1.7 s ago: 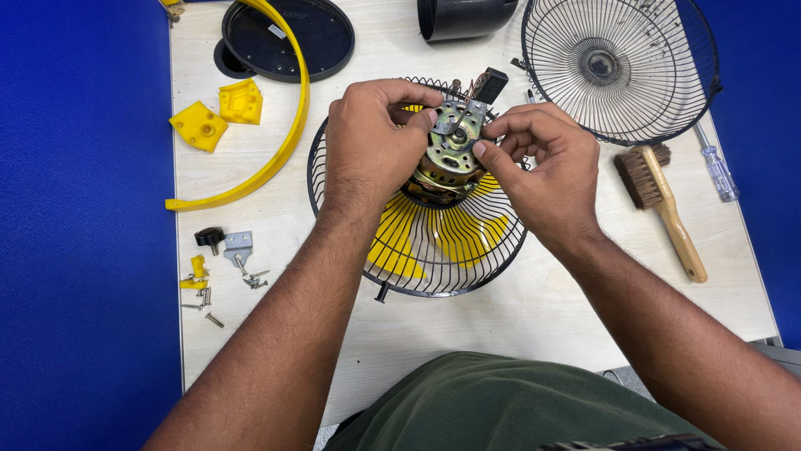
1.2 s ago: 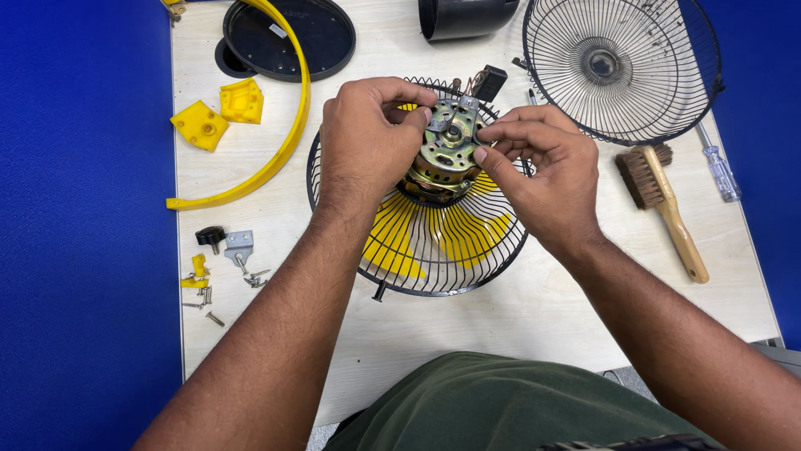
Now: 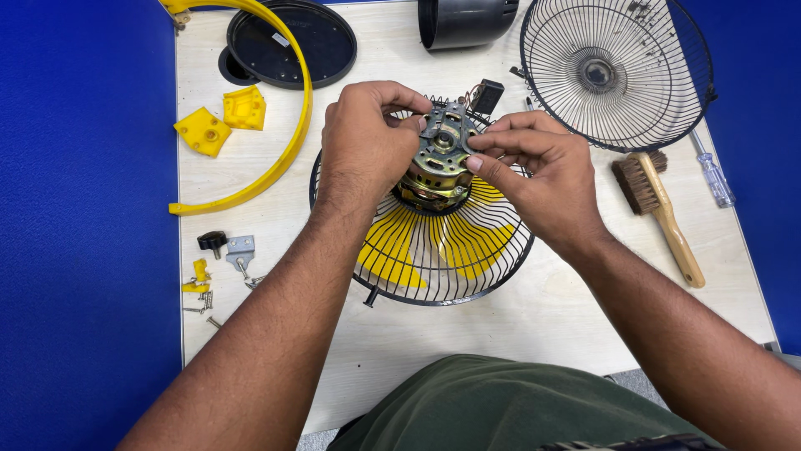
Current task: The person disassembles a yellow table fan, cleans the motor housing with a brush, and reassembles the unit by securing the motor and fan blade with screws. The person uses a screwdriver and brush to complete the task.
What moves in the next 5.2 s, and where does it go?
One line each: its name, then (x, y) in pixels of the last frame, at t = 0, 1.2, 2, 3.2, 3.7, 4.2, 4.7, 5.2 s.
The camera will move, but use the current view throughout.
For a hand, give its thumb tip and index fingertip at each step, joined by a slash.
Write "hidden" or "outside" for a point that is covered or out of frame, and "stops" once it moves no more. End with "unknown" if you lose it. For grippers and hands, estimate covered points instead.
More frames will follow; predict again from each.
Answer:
small gray metal motor bracket: (451, 120) (452, 117) (457, 126) stops
left hand: (418, 125)/(425, 112) (421, 124)/(427, 111) (270, 193)/(260, 174) (304, 164)/(299, 148) (446, 119)/(447, 106) (439, 126)/(442, 113) (437, 127)/(442, 118) (438, 142)/(443, 120)
right hand: (473, 167)/(471, 146) (470, 153)/(475, 146) (448, 151)/(459, 124) (463, 148)/(463, 131) (459, 147)/(462, 131) stops

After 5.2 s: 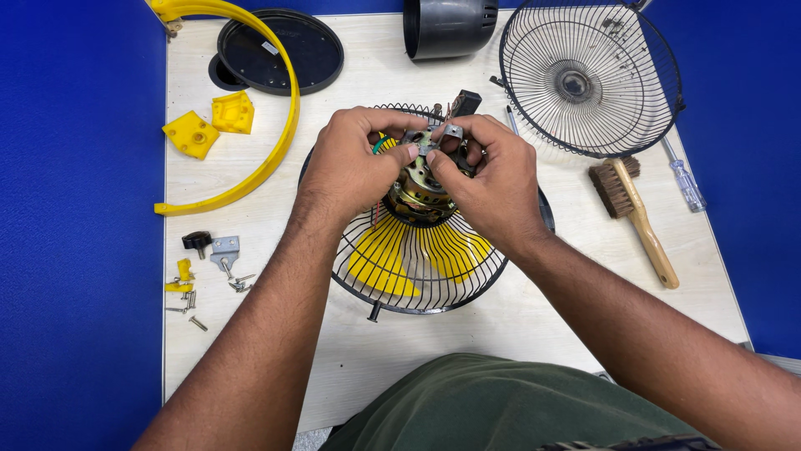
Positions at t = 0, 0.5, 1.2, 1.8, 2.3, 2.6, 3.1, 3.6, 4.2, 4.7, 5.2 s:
black-handled screwdriver: (541, 194) (541, 194) (541, 194) (541, 194) (552, 160) (623, 161) hidden hidden (484, 96) (452, 89) (437, 86)
small silver screw: hidden hidden hidden hidden hidden hidden (416, 131) (414, 139) (411, 143) stops
left hand: (417, 152)/(421, 132) (411, 151)/(418, 131) (415, 142)/(416, 137) (429, 158)/(421, 138) (422, 148)/(421, 131) (422, 145)/(424, 133) (416, 150)/(410, 131) (417, 150)/(412, 141) stops
right hand: (433, 158)/(436, 140) (434, 160)/(438, 142) (432, 163)/(434, 145) (545, 167)/(545, 155) (552, 156)/(567, 132) (579, 70)/(630, 17) outside (527, 24)/outside outside outside outside

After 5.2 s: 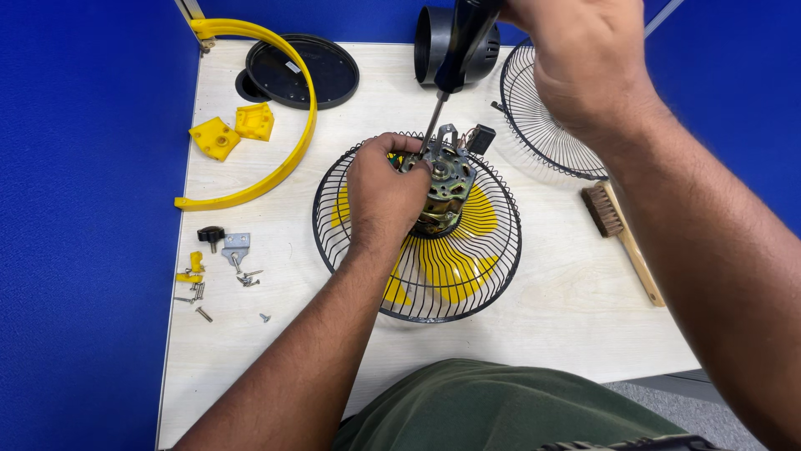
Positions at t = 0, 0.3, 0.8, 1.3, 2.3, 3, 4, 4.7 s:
black-handled screwdriver: (454, 65) (452, 63) (448, 62) (454, 57) (447, 63) (454, 59) (433, 60) (434, 55)
left hand: (427, 168)/(418, 154) (456, 173)/(417, 145) (477, 206)/(416, 152) stops
right hand: outside/(481, 5) outside/(483, 6) (490, 2)/(467, 7) outside/(473, 3) outside/(469, 2) outside outside outside

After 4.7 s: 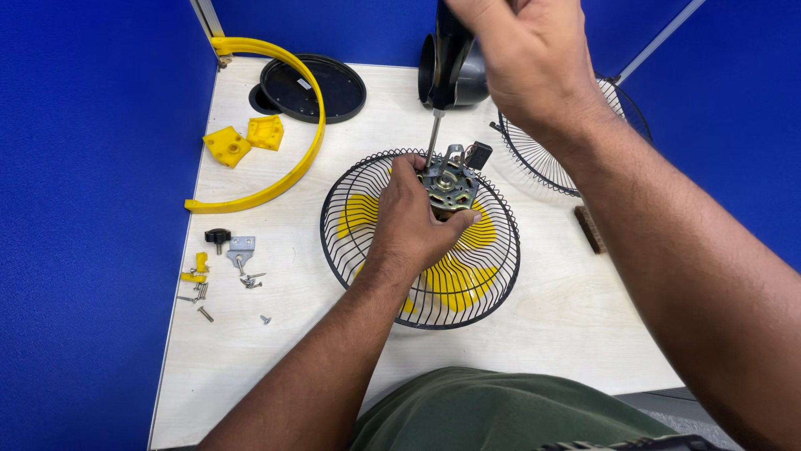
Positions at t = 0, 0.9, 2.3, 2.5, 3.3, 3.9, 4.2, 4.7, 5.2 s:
small gray metal motor bracket: (453, 158) (462, 166) (451, 161) (453, 162) (469, 175) stops
black-handled screwdriver: (446, 78) (474, 78) (473, 94) (471, 92) (483, 80) (481, 88) (485, 90) stops
left hand: (476, 220)/(419, 165) (480, 226)/(428, 164) (474, 218)/(418, 165) (474, 221)/(420, 164) (483, 231)/(438, 167) stops
right hand: outside/(463, 29) (483, 2)/outside (487, 12)/(476, 6) (490, 17)/(475, 8) (502, 9)/(485, 2) (493, 2)/(499, 10) (500, 5)/(502, 12) (500, 28)/(512, 20) (516, 21)/(512, 14)

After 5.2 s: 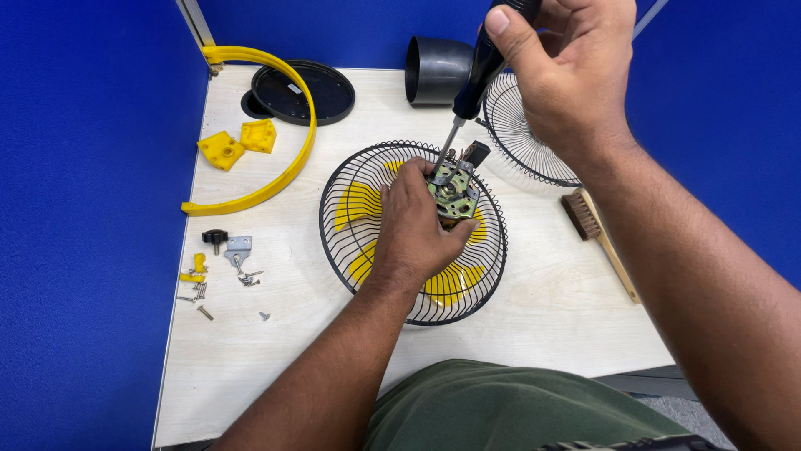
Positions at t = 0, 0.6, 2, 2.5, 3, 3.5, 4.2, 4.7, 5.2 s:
small gray metal motor bracket: (459, 174) (456, 170) (436, 158) (430, 160) (431, 166) (427, 173) stops
black-handled screwdriver: (476, 85) (475, 91) (515, 77) (549, 183) (478, 238) stops
left hand: (473, 228)/(428, 167) (470, 225)/(423, 166) (456, 219)/(401, 162) (453, 216)/(400, 166) (454, 220)/(402, 170) (450, 220)/(402, 174) stops
right hand: (499, 19)/(496, 13) (492, 34)/(500, 24) (576, 25)/(587, 17) (588, 196)/(592, 195) (502, 188)/(496, 172) (455, 193)/(446, 188) (441, 196)/(438, 184) stops

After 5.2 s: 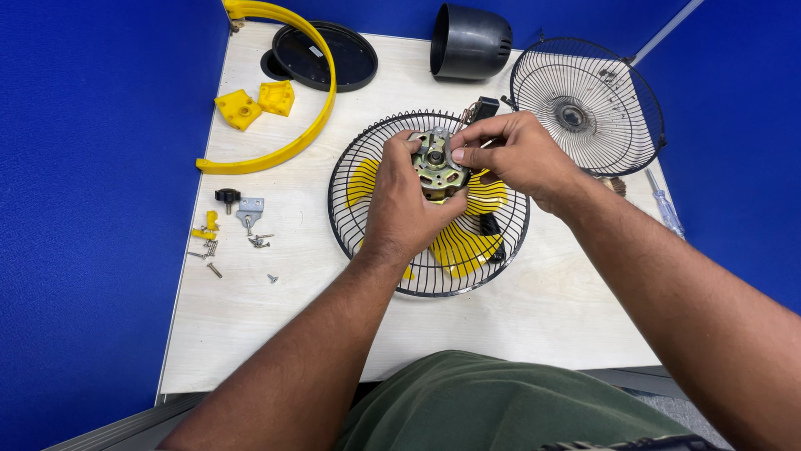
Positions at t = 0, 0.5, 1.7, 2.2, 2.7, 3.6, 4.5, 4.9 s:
left hand: (462, 196)/(415, 140) (462, 196)/(416, 141) (451, 151)/(436, 120) (449, 154)/(432, 122) (447, 154)/(432, 120) (311, 207)/(294, 185) (266, 266)/(231, 249) (279, 251)/(260, 245)

